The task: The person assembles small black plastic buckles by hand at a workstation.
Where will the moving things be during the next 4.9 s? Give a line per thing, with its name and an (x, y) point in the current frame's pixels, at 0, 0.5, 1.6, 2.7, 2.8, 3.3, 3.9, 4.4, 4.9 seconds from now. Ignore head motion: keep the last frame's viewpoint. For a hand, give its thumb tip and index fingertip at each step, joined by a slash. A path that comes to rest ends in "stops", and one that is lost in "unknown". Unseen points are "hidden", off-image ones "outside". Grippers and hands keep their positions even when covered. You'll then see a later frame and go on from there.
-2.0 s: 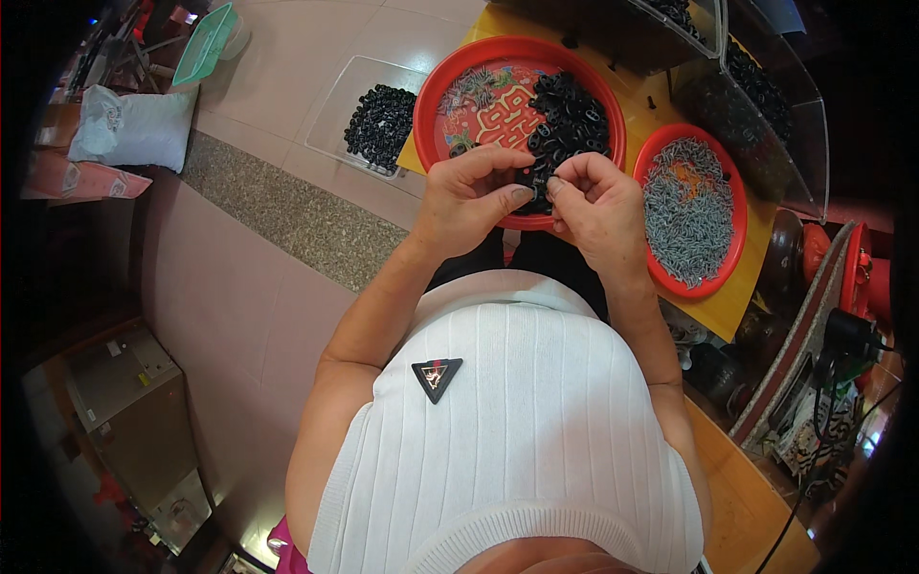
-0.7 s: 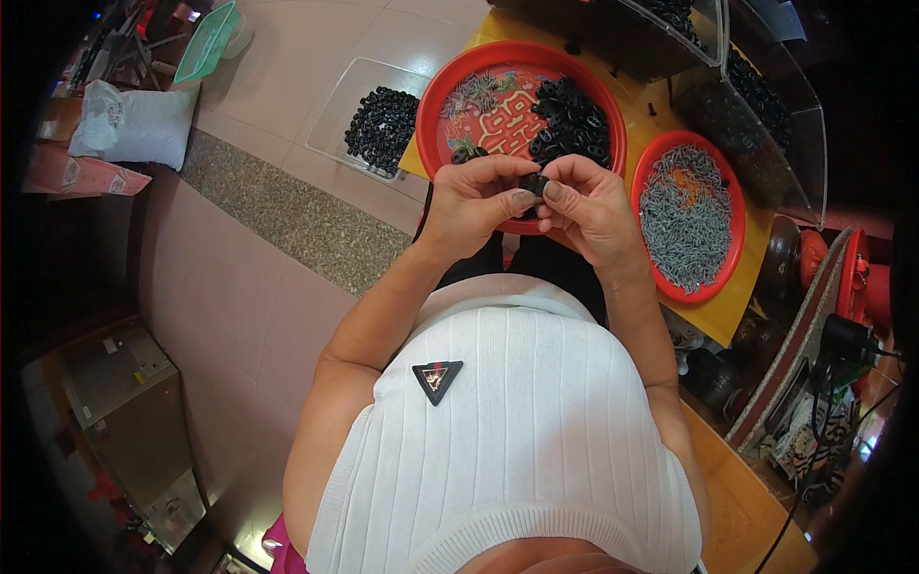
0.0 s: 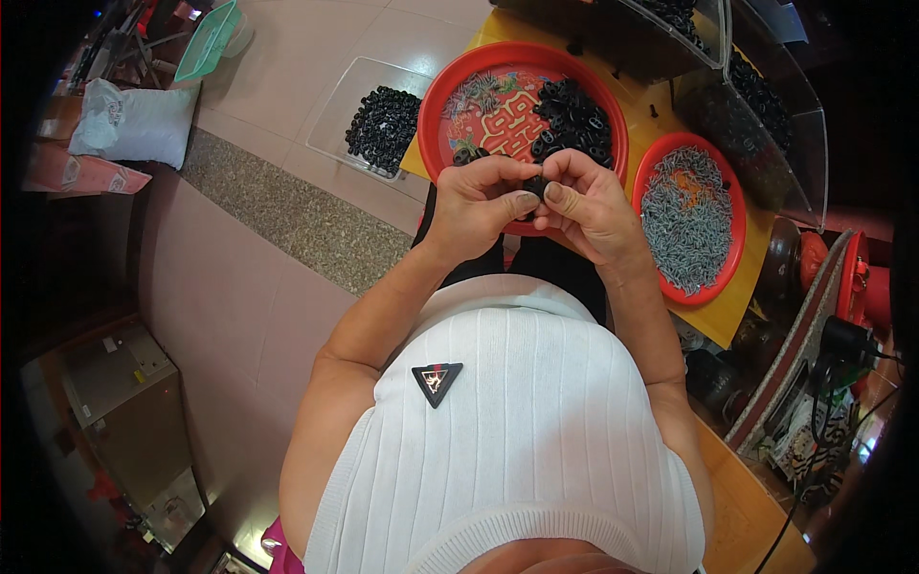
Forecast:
black oval buckle shell: (533, 187) (528, 179) (521, 171) (528, 179) (529, 179) (531, 179) (533, 190) (534, 177) hidden
left hand: (531, 199)/(536, 169) (531, 191)/(534, 166) (523, 185)/(524, 153) (529, 198)/(530, 164) (529, 197)/(530, 163) (529, 192)/(531, 160) (534, 200)/(538, 175) (529, 191)/(535, 159) (482, 168)/(480, 141)
right hand: (551, 182)/(544, 174) (540, 180)/(540, 174) (562, 174)/(552, 167) (550, 181)/(541, 174) (548, 180)/(539, 173) (553, 180)/(542, 171) (546, 189)/(542, 182) (555, 171)/(543, 169) (778, 99)/(766, 88)

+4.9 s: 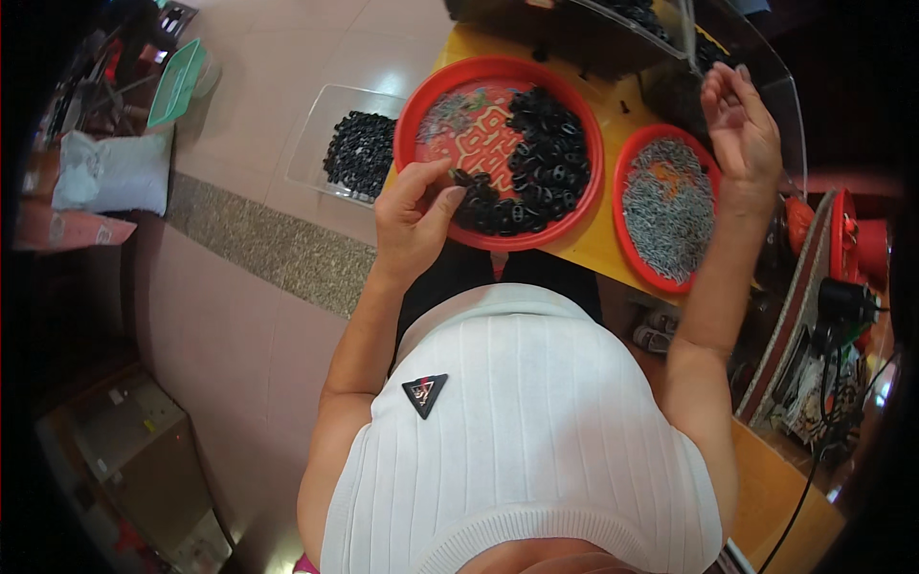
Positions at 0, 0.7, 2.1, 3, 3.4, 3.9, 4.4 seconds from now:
black plastic buckle insert: hidden hidden (526, 176) (524, 184) (523, 183) (501, 175) (492, 179)
small metal spring: hidden hidden hidden hidden hidden (471, 161) (485, 176)
left hand: (457, 193)/(451, 167) (423, 190)/(418, 166) (427, 171)/(442, 163) (449, 176)/(452, 167) (450, 158)/(454, 147) (464, 162)/(470, 161) (470, 166)/(478, 167)
right hand: (738, 76)/(725, 67) (561, 148)/(554, 132) (540, 177)/(537, 167) (528, 190)/(527, 181) (531, 182)/(521, 177) (510, 173)/(503, 174) (498, 179)/(493, 177)

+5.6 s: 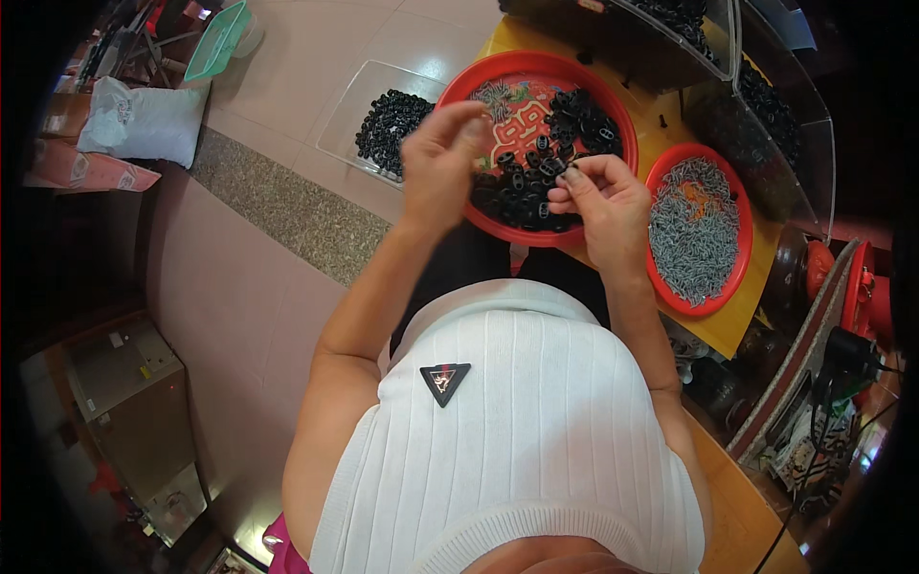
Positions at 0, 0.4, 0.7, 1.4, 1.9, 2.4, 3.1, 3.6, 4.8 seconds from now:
black plastic buckle insert: (569, 169) (578, 172) (570, 174) (557, 170) (552, 173) (550, 179) (548, 178) (549, 177) hidden
black oval buckle shell: hidden hidden hidden (520, 160) (520, 168) (529, 177) (535, 180) (537, 177) (540, 172)
left hand: (492, 128)/(495, 121) (495, 157)/(507, 144) (497, 162)/(508, 152) (511, 159)/(523, 152) (517, 181)/(528, 151) (523, 189)/(534, 158) (533, 193)/(540, 164) stops
right hand: (569, 170)/(566, 168) (581, 174)/(578, 171) (573, 175)/(568, 174) (564, 171)/(556, 173) (556, 175)/(553, 176) (552, 180)/(552, 183) (548, 182)/(546, 183) (554, 179)/(548, 173) (562, 172)/(549, 170)

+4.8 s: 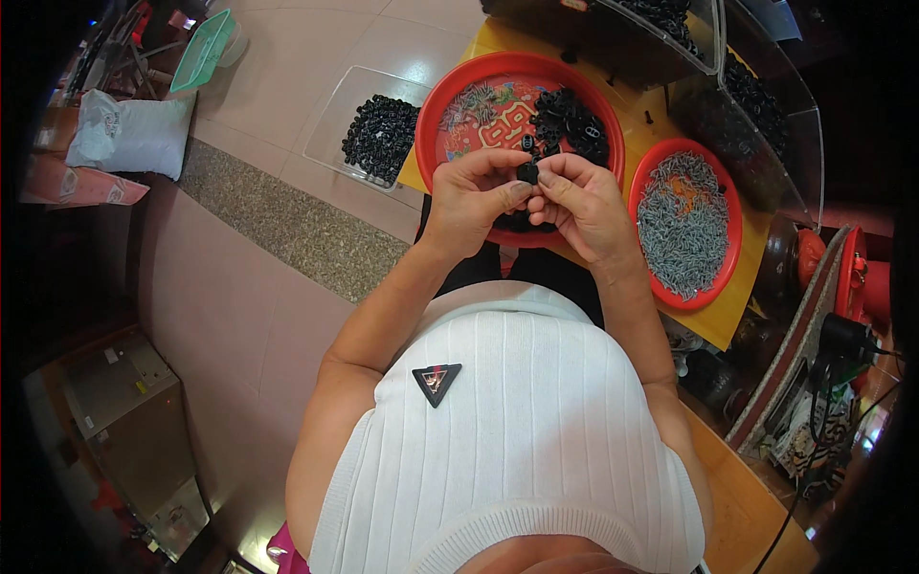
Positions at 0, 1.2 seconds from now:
left hand: (524, 190)/(526, 159) (482, 170)/(471, 153)
right hand: (550, 171)/(536, 170) (759, 115)/(754, 104)

